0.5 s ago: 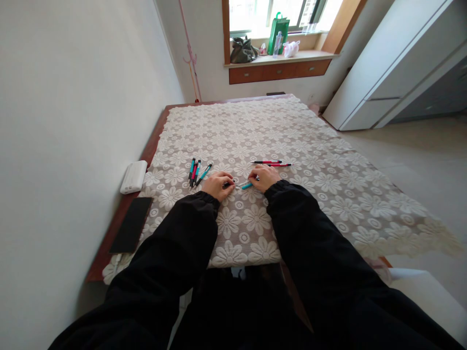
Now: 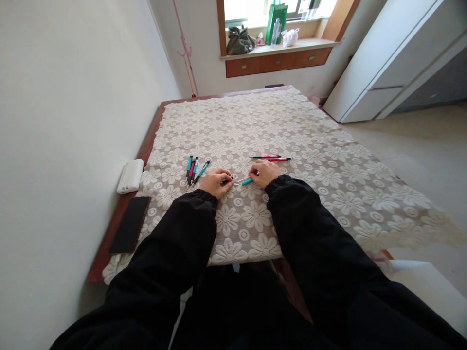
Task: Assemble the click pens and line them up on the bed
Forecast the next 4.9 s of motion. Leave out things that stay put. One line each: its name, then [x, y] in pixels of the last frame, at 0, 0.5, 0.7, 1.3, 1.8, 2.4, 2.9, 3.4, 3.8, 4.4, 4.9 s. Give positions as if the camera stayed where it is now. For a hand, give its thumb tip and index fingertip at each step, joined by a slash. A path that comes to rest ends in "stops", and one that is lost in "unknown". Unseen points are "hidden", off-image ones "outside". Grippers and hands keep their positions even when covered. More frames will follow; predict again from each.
teal pen barrel: [248, 182] [248, 182] [248, 182] [248, 182] [248, 182] [248, 182] [245, 184] [243, 184] [242, 178] [250, 164] [249, 165]
thin white ink refill: [243, 179] [245, 178] [245, 177] [253, 173] [252, 174] [246, 179] [241, 181] stops
right hand: [251, 174]/[251, 177] [252, 174]/[253, 175] [254, 173]/[254, 174] [263, 171]/[261, 170] [263, 171]/[260, 172] [257, 172]/[254, 173] [248, 182]/[246, 178] [245, 185]/[242, 184] [242, 179]/[240, 177] [253, 158]/[251, 155] [249, 162]/[251, 152]

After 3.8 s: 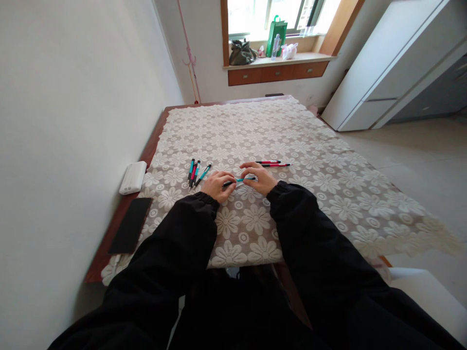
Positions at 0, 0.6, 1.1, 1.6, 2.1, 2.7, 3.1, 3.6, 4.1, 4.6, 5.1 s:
teal pen barrel: [244, 180] [253, 166] [252, 167] [257, 166] [249, 175] [245, 180] [245, 179] [244, 181] [244, 180] [243, 180] [249, 176]
left hand: [234, 185]/[237, 183] [233, 189]/[234, 188] [233, 187]/[234, 187] [226, 178]/[228, 177] [227, 179]/[228, 178] [233, 182]/[235, 180] [232, 182]/[233, 180] [233, 183]/[234, 181] [235, 183]/[235, 180] [235, 182]/[234, 177] [228, 185]/[229, 182]
right hand: [243, 182]/[241, 181] [254, 161]/[252, 159] [251, 165]/[252, 156] [257, 167]/[250, 164] [248, 176]/[242, 174] [242, 181]/[239, 180] [243, 180]/[240, 179] [242, 182]/[239, 181] [242, 182]/[238, 181] [239, 183]/[236, 182] [246, 178]/[244, 177]

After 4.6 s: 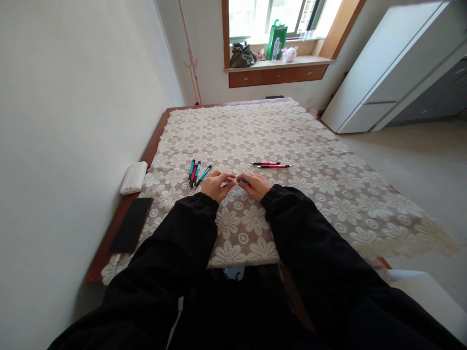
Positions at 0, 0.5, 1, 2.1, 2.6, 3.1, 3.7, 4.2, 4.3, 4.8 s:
right hand: [239, 184]/[236, 182] [246, 179]/[243, 178] [248, 179]/[246, 178] [242, 185]/[239, 182] stops

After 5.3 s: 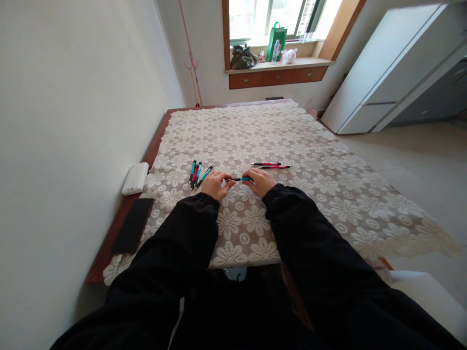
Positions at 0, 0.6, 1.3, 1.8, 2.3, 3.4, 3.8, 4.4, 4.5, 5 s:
teal pen barrel: [246, 179] [242, 180] [243, 175] [243, 173] [245, 176] [273, 170] stops
black pen grip tip: [236, 179] [236, 180] [232, 176] [229, 175] [234, 178] [261, 170] stops
teal pen barrel: [207, 172] [207, 172] [207, 172] [207, 172] [207, 172] [209, 167] [210, 166] [222, 170] [226, 172] [235, 180]
left hand: [234, 182]/[232, 180] [233, 180]/[231, 182] [228, 174]/[228, 181] [224, 172]/[226, 182] [231, 179]/[230, 180] [212, 176]/[213, 169] [211, 176]/[211, 165] [216, 177]/[222, 166] [219, 177]/[226, 167] [230, 184]/[236, 174]
right hand: [243, 181]/[242, 180] [241, 182]/[243, 183] [246, 176]/[245, 175] [246, 175]/[245, 172] [249, 177]/[245, 176] [279, 170]/[276, 166] [278, 169]/[276, 162] [275, 166]/[279, 158] [270, 165]/[271, 159] [238, 185]/[239, 184]

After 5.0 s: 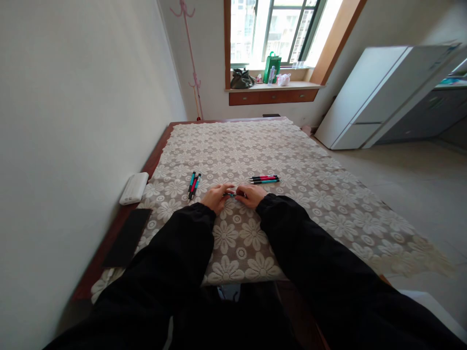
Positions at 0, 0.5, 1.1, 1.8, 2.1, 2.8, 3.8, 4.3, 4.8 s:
teal pen barrel: [233, 193] [236, 191] [236, 191] [234, 191] [235, 190] [235, 190] [240, 186] [241, 187] [238, 192]
black pen grip tip: hidden [228, 192] [228, 191] [227, 192] [227, 191] [227, 192] [223, 191] stops
left hand: [228, 196]/[234, 187] [227, 192]/[228, 193] [227, 192]/[228, 192] [227, 191]/[227, 194] [226, 190]/[226, 196] [227, 191]/[227, 194] [225, 193]/[228, 191] [220, 190]/[223, 189] [221, 191]/[224, 190]
right hand: [236, 197]/[236, 196] [241, 192]/[241, 194] [241, 192]/[243, 199] [240, 193]/[242, 196] [240, 192]/[240, 194] [240, 191]/[236, 191] [245, 189]/[241, 187] [247, 188]/[240, 186] [243, 191]/[237, 191]

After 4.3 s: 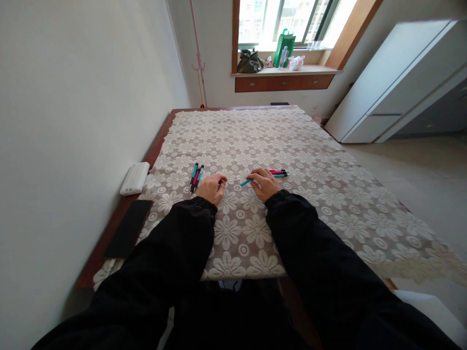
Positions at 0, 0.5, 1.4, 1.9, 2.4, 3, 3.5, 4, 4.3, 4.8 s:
left hand: [224, 183]/[227, 182] [225, 184]/[228, 183] [232, 189]/[235, 184] [226, 188]/[231, 183] [226, 185]/[230, 185] [232, 191]/[233, 191] [233, 192]/[235, 190] [233, 193]/[235, 190] [230, 192]/[231, 191] [230, 190]/[230, 190]
right hand: [252, 182]/[245, 180] [249, 186]/[242, 185] [245, 187]/[244, 188] [252, 182]/[250, 184] [248, 185]/[247, 187] [248, 188]/[248, 190] [247, 189]/[246, 190] [246, 190]/[244, 189] [250, 188]/[248, 189] [255, 187]/[253, 188]

